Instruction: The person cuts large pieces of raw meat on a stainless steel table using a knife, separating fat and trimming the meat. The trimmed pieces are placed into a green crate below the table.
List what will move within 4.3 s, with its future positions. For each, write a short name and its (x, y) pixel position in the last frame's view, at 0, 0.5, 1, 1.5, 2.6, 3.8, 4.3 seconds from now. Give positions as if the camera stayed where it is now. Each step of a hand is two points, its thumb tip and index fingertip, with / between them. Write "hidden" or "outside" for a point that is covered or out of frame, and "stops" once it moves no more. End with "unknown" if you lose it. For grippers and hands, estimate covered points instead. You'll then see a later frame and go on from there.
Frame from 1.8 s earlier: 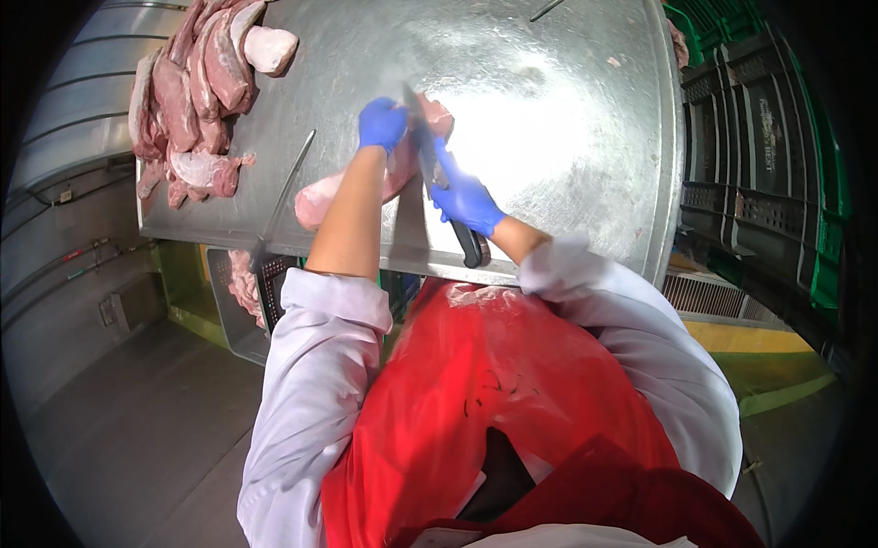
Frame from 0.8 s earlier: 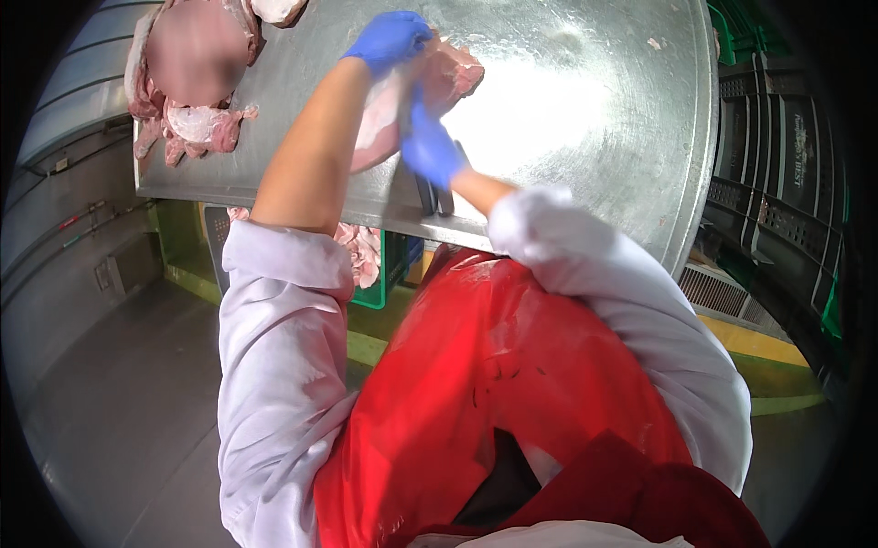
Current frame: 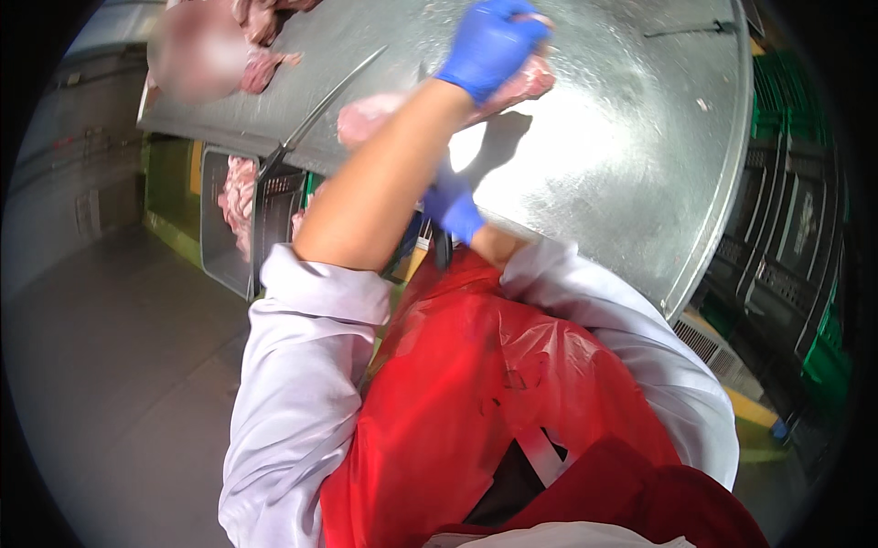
large black-handled knife: (439, 192) (404, 112) (334, 171) (461, 76) (663, 255) (631, 207) (648, 229)
short pork loin: (439, 107) (378, 112) (170, 217) (170, 217) hidden hidden hidden
strip of trimmed fat: (494, 62) (413, 73) (119, 153) hidden hidden hidden hidden
left hand: (542, 34)/(544, 41) (539, 31)/(534, 42) (132, 169)/(138, 167) (314, 185)/(299, 156) (686, 18)/outside outside outside
right hand: (416, 169)/(431, 127) (394, 143)/(411, 107) (346, 186)/(343, 149) (455, 92)/(465, 49) (648, 288)/(678, 253) (620, 228)/(646, 203) (633, 236)/(660, 220)

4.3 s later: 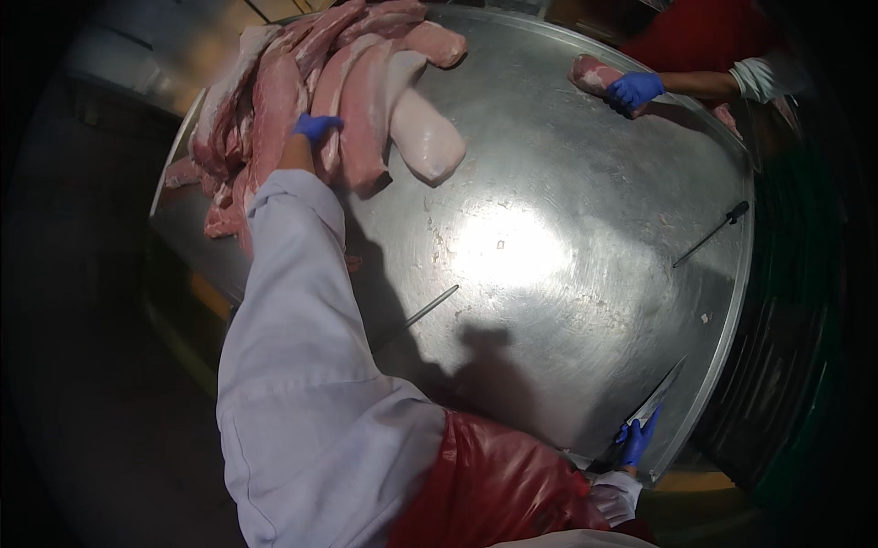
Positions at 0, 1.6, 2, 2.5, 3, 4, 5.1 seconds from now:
large black-handled knife: (645, 414) (667, 380) (653, 390) (611, 297) (597, 358) (623, 325) (571, 383)
long pork loin: (329, 96) (564, 411) (551, 342) (518, 314) (522, 327) (520, 297) (521, 333)
left hand: (340, 121)/(325, 129) (505, 417)/(525, 382) (570, 350)/(558, 299) (518, 333)/(526, 289) (522, 341)/(538, 298) (544, 289)/(536, 289) (577, 299)/(578, 302)
right hand: (632, 423)/(654, 404) (657, 402)/(672, 385) (636, 409)/(646, 392) (615, 328)/(622, 296) (596, 370)/(610, 336) (613, 338)/(635, 304) (569, 375)/(578, 335)

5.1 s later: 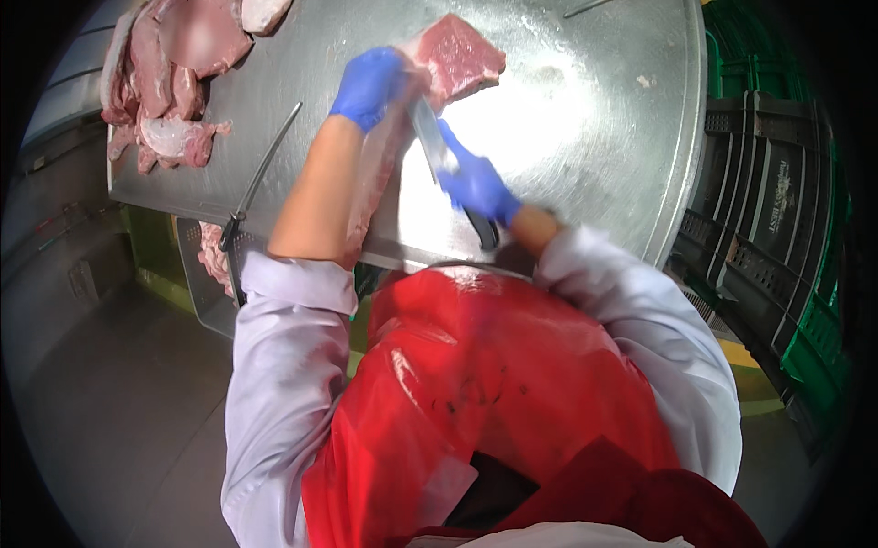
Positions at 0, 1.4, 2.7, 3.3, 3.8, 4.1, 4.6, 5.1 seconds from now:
large black-handled knife: (446, 167) (379, 201) (255, 246) (458, 65) (472, 228) (510, 96) (418, 138) (387, 81)
long pork loin: (394, 130) (349, 146) (317, 158) (357, 124) (378, 131) (408, 114) (382, 127) (367, 140)
strip of trimmed fat: (406, 66) (297, 215) (122, 396) hidden hidden hidden hidden hidden
left hand: (405, 61)/(411, 65) (257, 67)/(256, 77) (128, 472)/(112, 453) (252, 256)/(246, 250) (332, 166)/(319, 149) (415, 70)/(396, 69) (393, 72)/(384, 81) (375, 46)/(372, 54)
right hand: (438, 157)/(438, 107) (361, 202)/(349, 153) (256, 262)/(249, 223) (451, 72)/(460, 34) (483, 236)/(487, 184) (501, 117)/(528, 73) (417, 132)/(423, 86) (373, 114)/(395, 76)

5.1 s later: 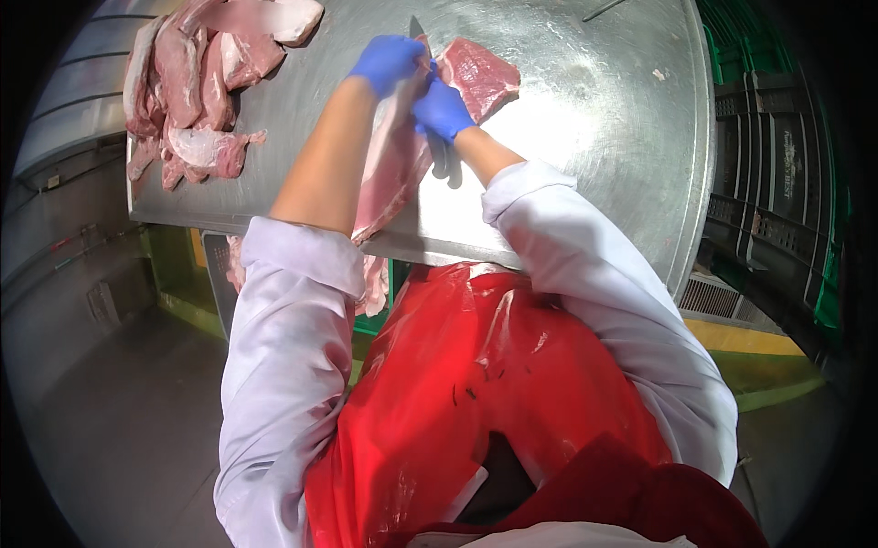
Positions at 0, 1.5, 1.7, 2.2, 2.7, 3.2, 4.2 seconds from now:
large black-handled knife: (429, 85) (371, 266) (390, 168) (385, 163) (467, 215) (378, 203) (334, 272)
long pork loin: (412, 144) (370, 176) (370, 176) (370, 176) (385, 163) (388, 156) (346, 186)
strip of trimmed fat: (403, 82) (189, 254) (150, 338) (297, 316) hidden hidden hidden
left hand: (415, 53)/(412, 61) (89, 298)/(88, 280) (110, 411)/(102, 385) (270, 307)/(265, 303) (372, 169)/(359, 157) (359, 157)/(359, 163) (233, 253)/(234, 248)
right hand: (420, 116)/(435, 82) (378, 260)/(358, 223) (383, 177)/(379, 132) (384, 186)/(387, 142) (463, 243)/(469, 184) (373, 204)/(378, 165) (332, 273)/(316, 238)

